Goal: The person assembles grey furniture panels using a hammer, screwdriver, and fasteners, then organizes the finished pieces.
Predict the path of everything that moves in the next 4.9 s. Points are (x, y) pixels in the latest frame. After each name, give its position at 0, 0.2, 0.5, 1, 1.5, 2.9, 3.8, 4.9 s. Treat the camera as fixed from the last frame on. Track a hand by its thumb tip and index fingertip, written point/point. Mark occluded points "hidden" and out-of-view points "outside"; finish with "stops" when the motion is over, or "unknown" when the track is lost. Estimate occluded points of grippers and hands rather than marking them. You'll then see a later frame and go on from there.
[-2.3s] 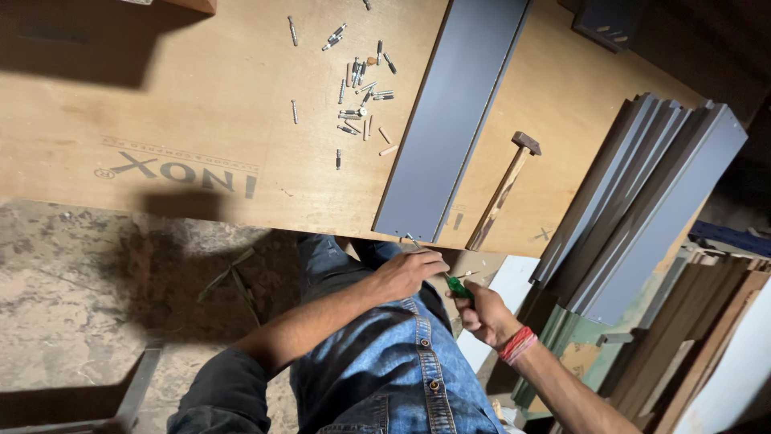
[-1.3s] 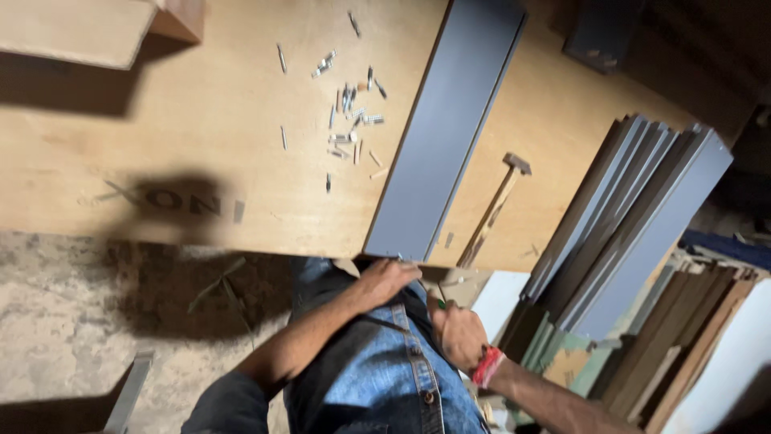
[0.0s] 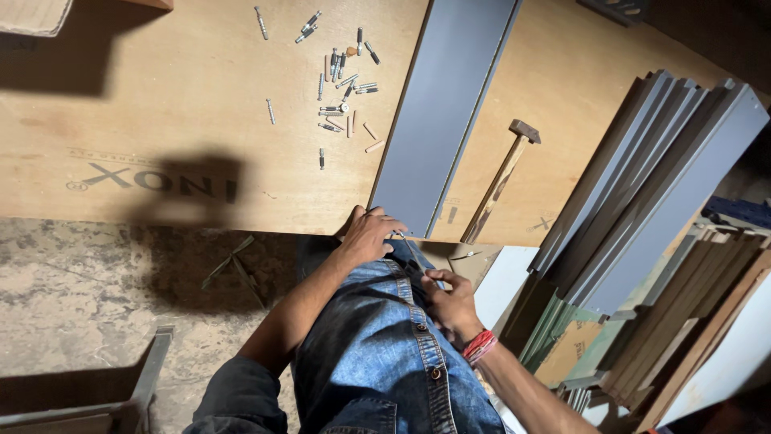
grey furniture panel: (443, 108) (443, 108) (425, 96) (432, 111) stops
green-handled screwdriver: (426, 268) (427, 269) (454, 261) (456, 243) (488, 195) (463, 181) stops
left hand: (392, 253)/(404, 233) (394, 250)/(400, 233) (394, 243)/(391, 240) (327, 79)/(328, 74) (352, 47)/(343, 40) (414, 1)/(419, 1) (416, 0)/(425, 0) (425, 2)/outside
right hand: (427, 280)/(428, 278) (440, 272)/(441, 279) (461, 271)/(451, 267) (463, 256)/(453, 256) (483, 203)/(479, 199) (464, 190)/(462, 191) stops

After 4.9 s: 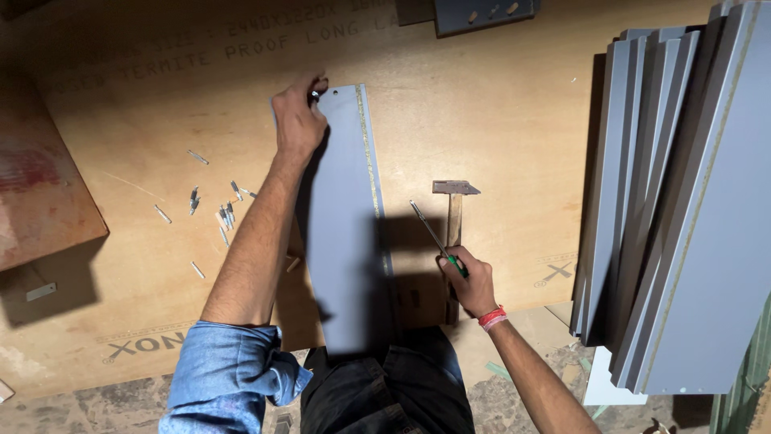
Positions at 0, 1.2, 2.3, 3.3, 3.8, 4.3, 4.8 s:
green-handled screwdriver: (441, 246) (324, 51) (300, 30) (304, 1) (334, 48) (386, 39) (375, 39)
metal connector bolt: (314, 95) (343, 64) hidden hidden (288, 90) (315, 88) (315, 93)
left hand: (316, 98)/(320, 72) (335, 67)/(333, 54) (315, 55)/(324, 34) (328, 56)/(337, 39) (374, 219)/(360, 189) (402, 247)/(391, 219) (407, 247)/(391, 218)
right hand: (443, 259)/(446, 258) (345, 62)/(337, 39) (274, 44)/(325, 19) (309, 36)/(287, 1) (352, 17)/(334, 4) (404, 33)/(411, 21) (423, 10)/(380, 31)

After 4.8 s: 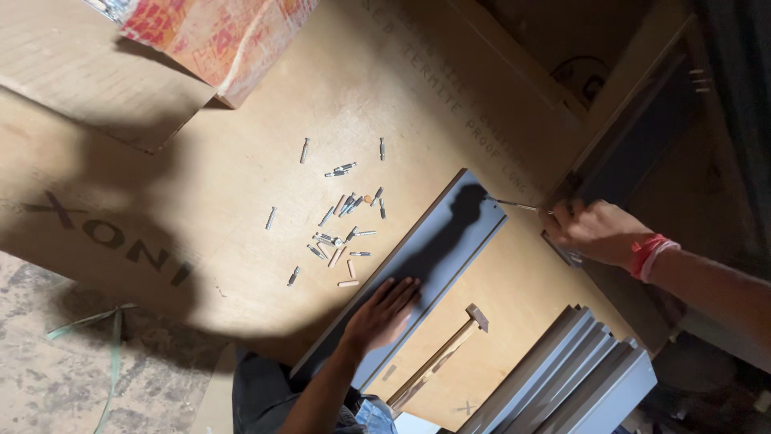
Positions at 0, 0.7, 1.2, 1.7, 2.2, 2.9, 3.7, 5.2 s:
green-handled screwdriver: (538, 210) (538, 218) (474, 299) (444, 277) stops
wooden-handled hammer: (440, 354) (440, 354) (440, 354) (459, 318) (424, 422) outside (360, 430) (337, 409)
metal connector bolt: (492, 199) (495, 189) (500, 174) (500, 174) (500, 174) hidden hidden hidden
wooden dowel: hidden hidden hidden (338, 281) (299, 355) (309, 344) (319, 351) (311, 339)
left hand: (405, 315)/(418, 288) (405, 306)/(418, 276) (346, 261)/(343, 247) (328, 279)/(329, 276) (298, 353)/(303, 352) (313, 332)/(314, 330) (315, 342)/(322, 341) (307, 335)/(325, 333)
right hand: (573, 226)/(541, 208) (544, 214)/(535, 222) (460, 307)/(472, 305) (419, 315)/(435, 326) (394, 424)/(398, 424) outside outside/(351, 431) (332, 425)/(343, 418)

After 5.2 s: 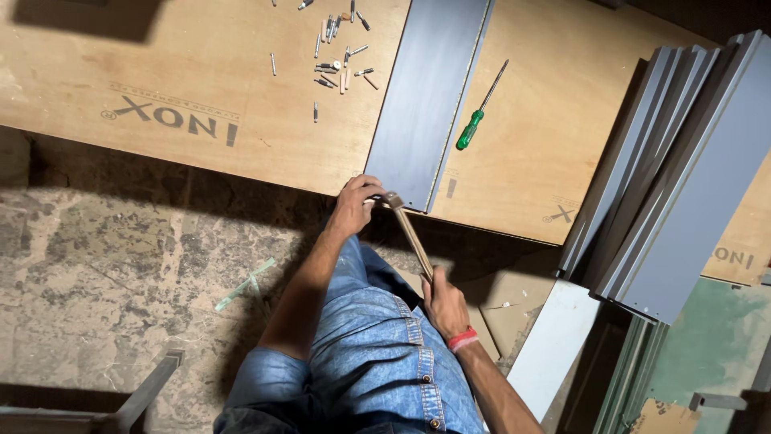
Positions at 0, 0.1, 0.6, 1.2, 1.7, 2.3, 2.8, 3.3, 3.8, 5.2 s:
wooden-handled hammer: (413, 241) (415, 244) (432, 251) (421, 239) (402, 240) (406, 247) (466, 280) (437, 349) (405, 338) (437, 310)
wooden dowel: (371, 200) (371, 203) (373, 200) (368, 197) (363, 204) (362, 208) (357, 197) (352, 185) (352, 185) hidden
wooden dowel: hidden hidden hidden hidden hidden hidden hidden (333, 78) (333, 88) (386, 203)
left hand: (369, 204)/(381, 193) (368, 203)/(382, 192) (362, 202)/(383, 193) (355, 204)/(377, 193) (354, 208)/(370, 189) (359, 211)/(372, 191) (353, 196)/(361, 194) (328, 99)/(319, 86) (332, 94)/(331, 95) (386, 207)/(389, 193)
right hand: (428, 282)/(436, 275) (425, 280)/(434, 275) (431, 285)/(440, 276) (426, 282)/(435, 279) (416, 279)/(426, 273) (420, 284)/(430, 278) (447, 312)/(450, 319) (409, 330)/(410, 338) (389, 352)/(391, 356) (429, 339)/(432, 340)

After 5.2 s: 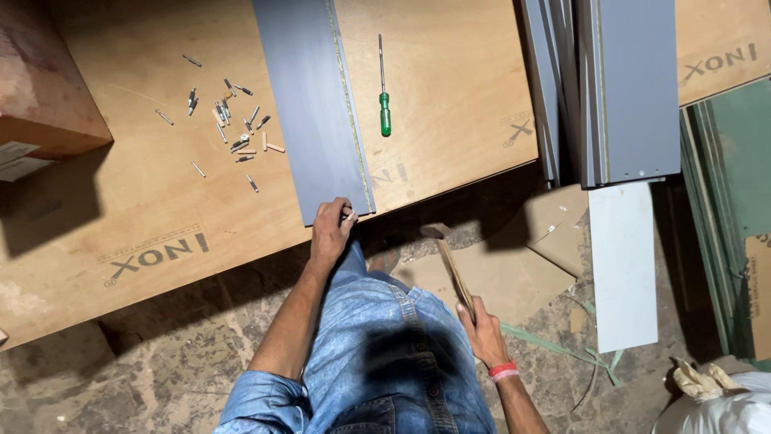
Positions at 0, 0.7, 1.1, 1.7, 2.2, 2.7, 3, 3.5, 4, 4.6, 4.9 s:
wooden-handled hammer: (457, 277) (392, 246) (388, 245) (390, 245) (397, 254) (377, 246) (380, 250) (380, 246) (379, 249) (369, 254) (374, 262)
wooden dowel: (349, 215) (349, 215) (350, 212) (350, 216) (352, 214) (350, 212) hidden hidden hidden (337, 229) (337, 229)
left hand: (354, 216)/(349, 203) (350, 214)/(347, 197) (350, 212)/(346, 193) (344, 214)/(346, 189) (336, 220)/(348, 186) (333, 221)/(349, 187) (334, 224)/(349, 188) (332, 221)/(347, 184) (331, 224)/(344, 187) (308, 210)/(310, 191) (311, 233)/(311, 210)
right hand: (461, 307)/(467, 306) (416, 280)/(423, 270) (412, 278)/(421, 270) (413, 276)/(423, 273) (414, 283)/(422, 276) (406, 280)/(416, 276) (405, 281)/(414, 275) (407, 279)/(418, 274) (407, 280)/(417, 275) (402, 283)/(411, 278) (405, 289)/(415, 285)

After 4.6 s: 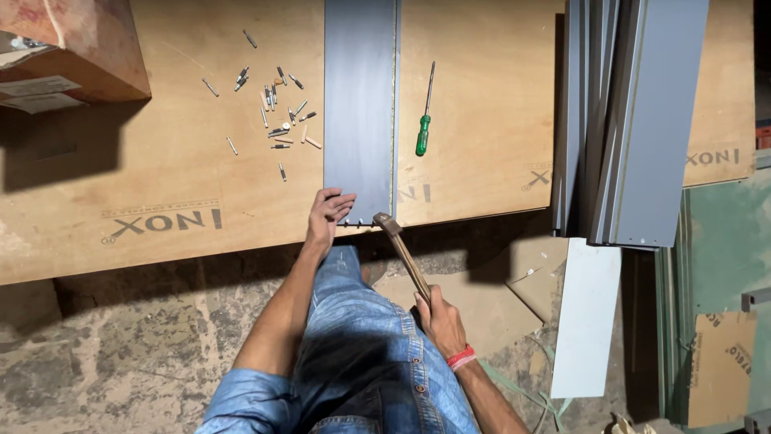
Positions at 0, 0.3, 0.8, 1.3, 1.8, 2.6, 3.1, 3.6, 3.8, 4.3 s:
grey furniture panel: (360, 102) (360, 102) (360, 102) (360, 102) (360, 102) (364, 162) (480, 247) (447, 177) (410, 182) (381, 136)
wooden-handled hammer: (408, 263) (411, 272) (492, 324) (472, 337) (225, 204) (180, 143) stops
left hand: (334, 210)/(338, 192) (335, 233)/(340, 210) (375, 232)/(376, 229) (396, 252)/(389, 239) (245, 192)/(236, 183) (314, 165)/(321, 115) (472, 228)/(478, 199) (444, 98)/(445, 112) (390, 123)/(388, 128) (270, 207)/(267, 203)
right hand: (418, 298)/(426, 295) (420, 304)/(429, 303) (473, 346)/(472, 353) (459, 358)/(458, 363) (344, 260)/(361, 252) (396, 267)/(418, 268) (551, 389)/(627, 412) (473, 282)/(458, 288) (451, 242)/(438, 264) (434, 191)/(439, 206)

